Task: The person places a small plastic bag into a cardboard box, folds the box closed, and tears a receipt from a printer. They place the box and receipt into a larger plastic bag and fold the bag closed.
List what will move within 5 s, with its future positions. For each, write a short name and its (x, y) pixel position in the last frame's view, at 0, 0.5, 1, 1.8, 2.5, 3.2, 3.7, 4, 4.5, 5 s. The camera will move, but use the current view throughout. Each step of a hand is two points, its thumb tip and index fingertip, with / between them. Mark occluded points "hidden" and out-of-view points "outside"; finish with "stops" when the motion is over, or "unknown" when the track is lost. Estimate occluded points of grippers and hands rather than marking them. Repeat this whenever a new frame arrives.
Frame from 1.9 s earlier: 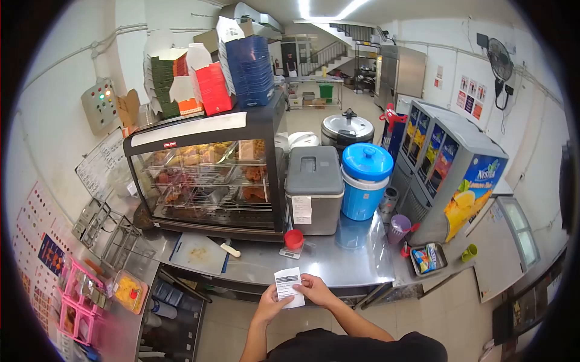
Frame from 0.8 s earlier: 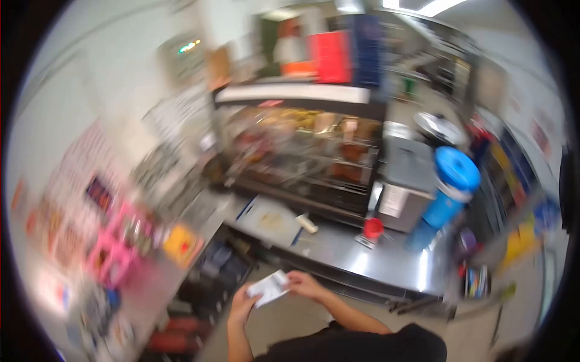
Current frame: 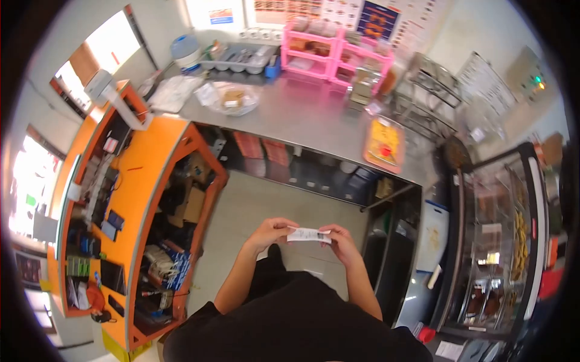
white printed receipt: (308, 235) (286, 198) (336, 232) (355, 353) (332, 303) (253, 173) (263, 109) (268, 101) (272, 101) (276, 103)
left hand: (292, 230)/(297, 227) (271, 192)/(276, 191) (326, 218)/(329, 218) (352, 339)/(354, 333) (307, 281)/(308, 277) (252, 179)/(252, 171) (253, 120)/(250, 117) (265, 111)/(264, 104) (269, 114)/(271, 102) (269, 118)/(273, 105)
right hand: (327, 234)/(321, 230) (303, 200)/(299, 194) (343, 246)/(342, 240) (360, 357)/(359, 352) (344, 305)/(341, 300) (265, 168)/(261, 166) (271, 109)/(269, 105) (275, 104)/(273, 98) (277, 113)/(277, 106) (282, 114)/(285, 106)

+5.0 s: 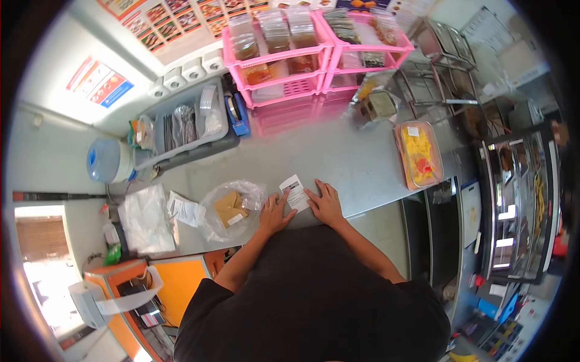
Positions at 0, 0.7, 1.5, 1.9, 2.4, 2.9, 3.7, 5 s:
white printed receipt: (295, 194) (291, 193) (290, 193) (290, 197) (270, 193) (163, 223) (177, 210) (177, 210)
left hand: (295, 211)/(288, 190) (293, 212)/(286, 191) (293, 214)/(285, 191) (294, 214)/(277, 189) (278, 210)/(273, 205) (171, 229)/(178, 231) (213, 225)/(203, 214) (221, 218)/(222, 207)
right hand: (310, 201)/(307, 189) (299, 208)/(298, 203) (297, 206)/(295, 204) (292, 194)/(291, 181) (264, 191)/(265, 182) (154, 218)/(160, 211) (243, 201)/(243, 197) (232, 211)/(235, 207)

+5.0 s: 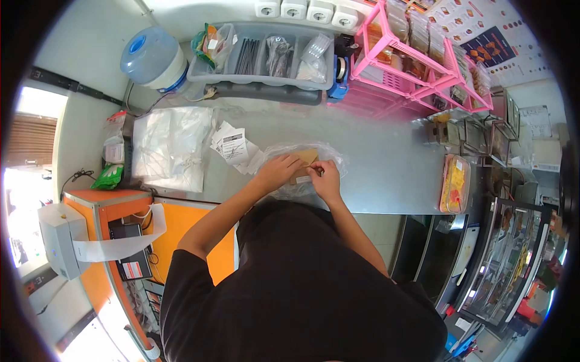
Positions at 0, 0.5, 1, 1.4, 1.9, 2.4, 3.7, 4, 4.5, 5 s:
left hand: (293, 173)/(302, 162) (300, 170)/(305, 162) (300, 167)/(304, 161) (299, 167)/(301, 160) (301, 167)/(302, 159) (298, 168)/(301, 161) (299, 151)/(302, 147) (298, 144)/(303, 139) (300, 145)/(303, 138) (294, 165)/(291, 144)

